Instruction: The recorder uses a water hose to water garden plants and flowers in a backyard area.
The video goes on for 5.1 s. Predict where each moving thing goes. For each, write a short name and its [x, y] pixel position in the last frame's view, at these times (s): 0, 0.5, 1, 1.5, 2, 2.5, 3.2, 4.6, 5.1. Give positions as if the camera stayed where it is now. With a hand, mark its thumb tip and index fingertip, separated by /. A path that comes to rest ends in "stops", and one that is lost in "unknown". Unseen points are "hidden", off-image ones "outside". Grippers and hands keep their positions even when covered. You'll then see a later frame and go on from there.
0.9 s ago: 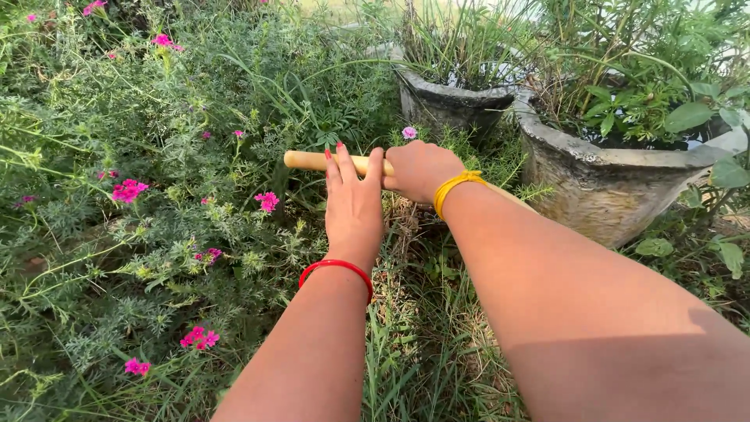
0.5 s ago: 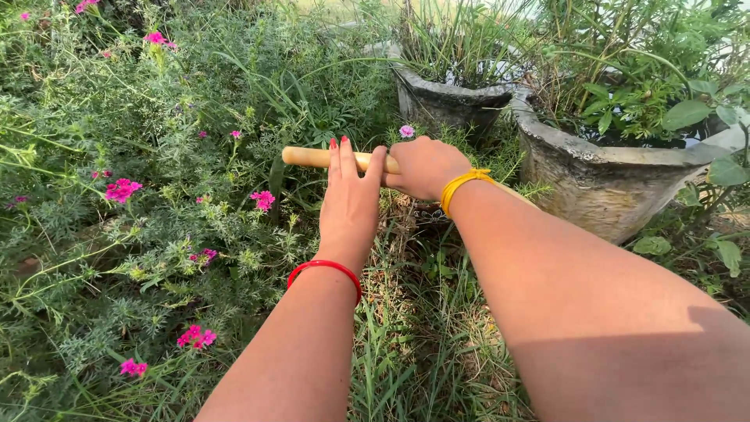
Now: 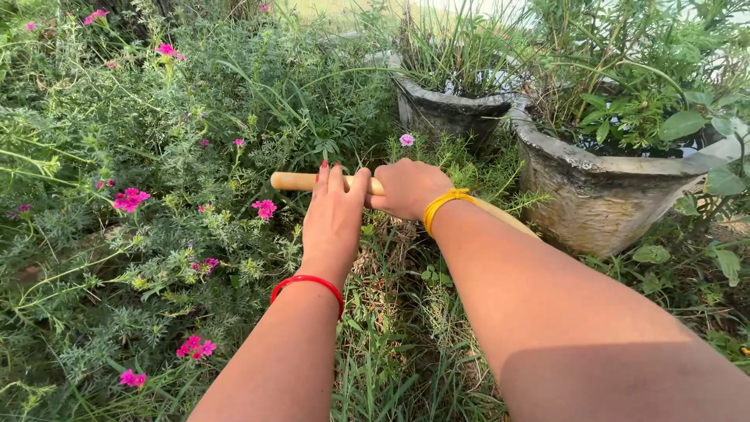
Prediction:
yellow garden hose: [376, 186] [370, 189] [362, 192] [357, 208] [359, 208] [359, 208] [347, 208] stops
left hand: [349, 200]/[360, 173] [341, 200]/[346, 187] [336, 203]/[338, 188] [334, 215]/[331, 203] [336, 216]/[334, 203] [336, 220]/[333, 204] [321, 220]/[322, 206] stops
right hand: [364, 200]/[389, 191] [359, 204]/[383, 194] [354, 205]/[375, 197] [349, 221]/[368, 211] [352, 224]/[371, 212] [350, 225]/[370, 211] [339, 222]/[360, 210] stops

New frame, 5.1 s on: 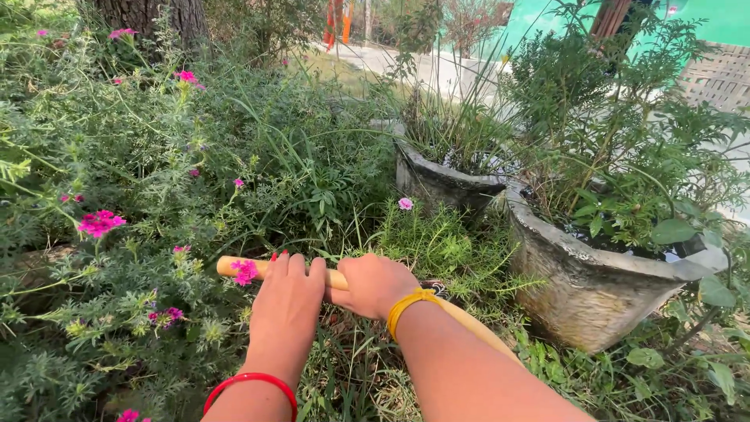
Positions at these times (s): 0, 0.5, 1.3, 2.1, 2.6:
yellow garden hose: [336, 279] [339, 283] [358, 291] stops
left hand: [306, 288]/[312, 272] [313, 290]/[316, 273] [320, 298]/[324, 283] [323, 293]/[332, 256] [323, 297]/[326, 277]
right hand: [328, 294]/[351, 284] [332, 298]/[350, 290] [340, 312]/[375, 305] stops

